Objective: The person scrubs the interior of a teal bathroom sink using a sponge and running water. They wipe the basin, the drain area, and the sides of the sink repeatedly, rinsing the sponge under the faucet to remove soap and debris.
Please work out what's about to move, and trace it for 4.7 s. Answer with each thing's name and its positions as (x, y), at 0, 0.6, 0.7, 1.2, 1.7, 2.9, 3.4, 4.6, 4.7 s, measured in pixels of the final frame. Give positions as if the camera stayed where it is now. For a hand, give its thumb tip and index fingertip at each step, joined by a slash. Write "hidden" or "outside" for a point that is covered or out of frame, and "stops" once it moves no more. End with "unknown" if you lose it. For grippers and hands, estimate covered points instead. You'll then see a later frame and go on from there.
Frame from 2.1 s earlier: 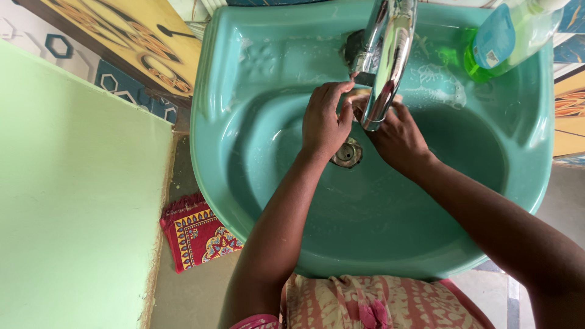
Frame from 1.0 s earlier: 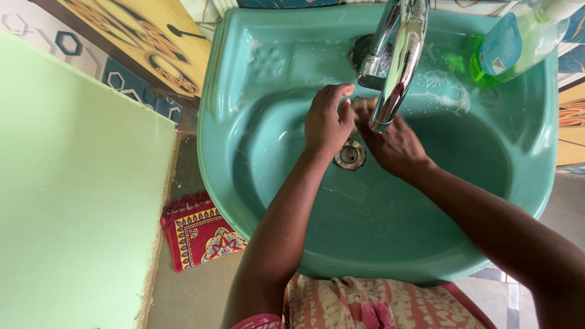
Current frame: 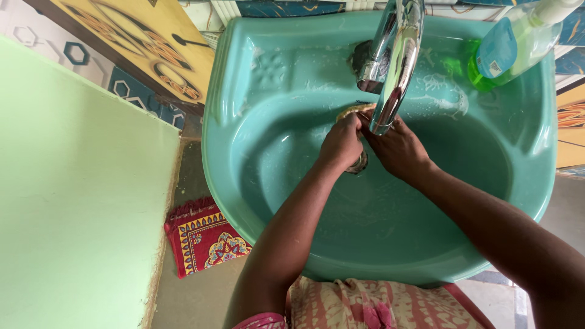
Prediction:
orange sponge scrub pad: (358, 112) (341, 92) (342, 91) (346, 105) (320, 122) (324, 77) (318, 67) (263, 71) (261, 76)
left hand: (352, 136)/(356, 126) (344, 110)/(339, 83) (340, 111)/(334, 86) (378, 146)/(377, 105) (342, 137)/(325, 113) (336, 88)/(339, 66) (324, 78)/(328, 57) (280, 72)/(260, 55) (278, 79)/(258, 61)
right hand: (378, 145)/(358, 121) (399, 115)/(402, 105) (407, 111)/(411, 104) (390, 130)/(390, 121) (380, 144)/(385, 137) (370, 125)/(362, 86) (363, 127)/(361, 85) (369, 101)/(359, 86) (370, 101)/(359, 85)

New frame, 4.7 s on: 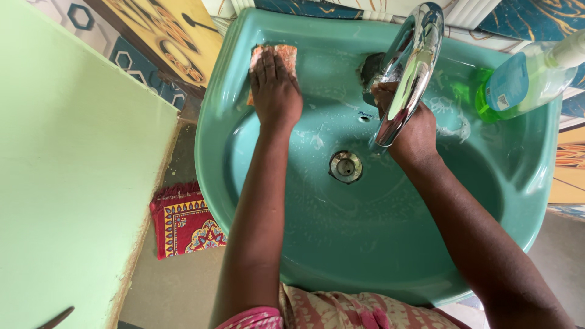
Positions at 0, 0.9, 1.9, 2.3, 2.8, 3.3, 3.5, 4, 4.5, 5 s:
orange sponge scrub pad: (273, 68) (284, 71) (325, 70) (342, 60) (276, 49) (339, 59) (336, 68) (262, 81) (322, 81) (297, 75)
left hand: (291, 73)/(273, 52) (303, 78)/(290, 54) (325, 59)/(326, 57) (355, 72)/(362, 59) (287, 51)/(290, 43) (357, 75)/(362, 57) (346, 94)/(351, 81) (282, 97)/(275, 78) (332, 99)/(336, 86) (314, 102)/(313, 78)
right hand: (382, 108)/(373, 90) (383, 107)/(374, 90) (379, 121)/(377, 91) (378, 131)/(376, 93) (375, 107)/(371, 95) (376, 123)/(371, 91) (374, 114)/(370, 89) stops

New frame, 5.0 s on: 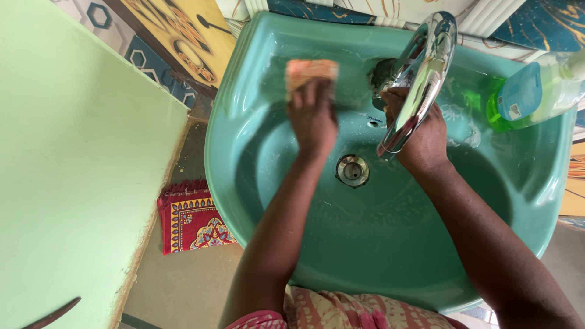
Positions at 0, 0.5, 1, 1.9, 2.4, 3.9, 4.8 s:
orange sponge scrub pad: (311, 78) (320, 80) (360, 96) (357, 112) (338, 120) (305, 115) (373, 145)
left hand: (326, 104)/(327, 81) (332, 98)/(330, 95) (373, 123)/(374, 115) (364, 122)/(363, 123) (356, 129)/(350, 131) (325, 135)/(317, 125) (386, 166)/(390, 158)
right hand: (390, 117)/(385, 96) (409, 119)/(407, 106) (423, 124)/(422, 104) (422, 118)/(425, 99) (365, 161)/(359, 134) (367, 149)/(363, 133) (395, 145)/(392, 126)

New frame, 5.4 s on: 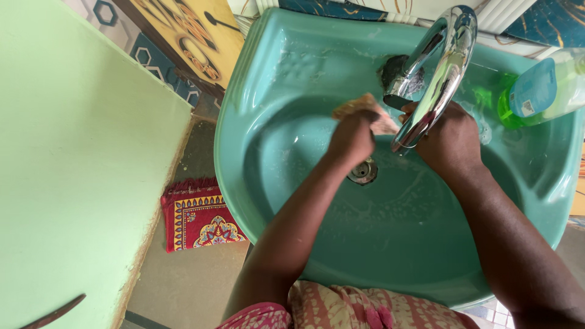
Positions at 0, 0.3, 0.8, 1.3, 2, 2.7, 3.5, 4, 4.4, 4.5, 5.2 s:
orange sponge scrub pad: (368, 113) (364, 131) (364, 126) (355, 128) (362, 132) (382, 122) (387, 124) (381, 120) (382, 125) (382, 126) (371, 118)
left hand: (366, 131)/(378, 119) (379, 140)/(368, 130) (368, 129)/(377, 121) (366, 148)/(365, 138) (368, 154)/(370, 143) (376, 120)/(386, 103) (384, 114)/(384, 87) (381, 122)/(365, 82) (375, 124)/(364, 138) (375, 124)/(362, 145) (374, 127)/(368, 135)

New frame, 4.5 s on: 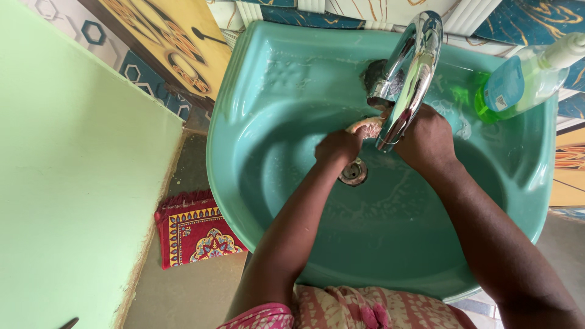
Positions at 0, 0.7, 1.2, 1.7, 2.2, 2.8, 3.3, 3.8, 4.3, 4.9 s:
orange sponge scrub pad: (367, 128) (357, 121) (327, 117) (354, 123) (336, 117) (313, 135) (369, 152) (317, 132) (294, 152) (299, 174)
left hand: (361, 127)/(350, 148) (360, 130)/(355, 138) (339, 122)/(335, 129) (353, 117)/(354, 132) (342, 114)/(336, 120) (305, 125)/(303, 129) (370, 158)/(373, 146) (312, 118)/(308, 124) (310, 153)/(302, 156) (313, 149)/(307, 151)
right hand: (386, 132)/(389, 117) (390, 131)/(386, 117) (384, 132)/(387, 120) (383, 139)/(386, 121) (382, 135)/(386, 123) (385, 131)/(388, 121) (382, 135)/(383, 120) (379, 138)/(381, 127) (384, 130)/(385, 120) (341, 192)/(336, 183)

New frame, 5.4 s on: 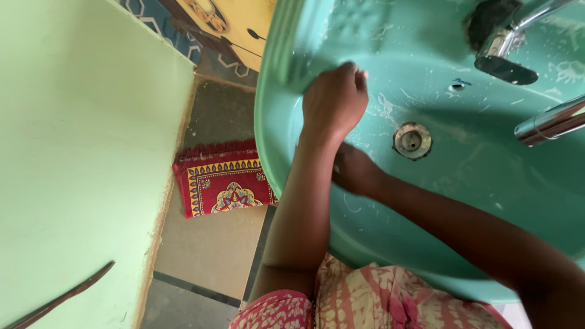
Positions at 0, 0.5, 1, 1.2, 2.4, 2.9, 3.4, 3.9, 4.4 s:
orange sponge scrub pad: (335, 149) (324, 156) (312, 164) (329, 196) (475, 255) (378, 227) (452, 200) (390, 190) (439, 202)
left hand: (360, 74)/(353, 85) (301, 43)/(325, 50) (330, 93)/(321, 118) (332, 146)/(329, 154) (482, 244)/(471, 240) (368, 211)/(369, 210) (462, 236)/(455, 235) (379, 192)/(374, 190) (413, 189)/(409, 182)
right hand: (321, 167)/(317, 152) (310, 148)/(307, 131) (308, 153)/(306, 140) (318, 187)/(325, 191) (485, 252)/(506, 261) (386, 227)/(368, 218) (469, 226)/(463, 226) (390, 197)/(382, 185) (441, 198)/(433, 197)

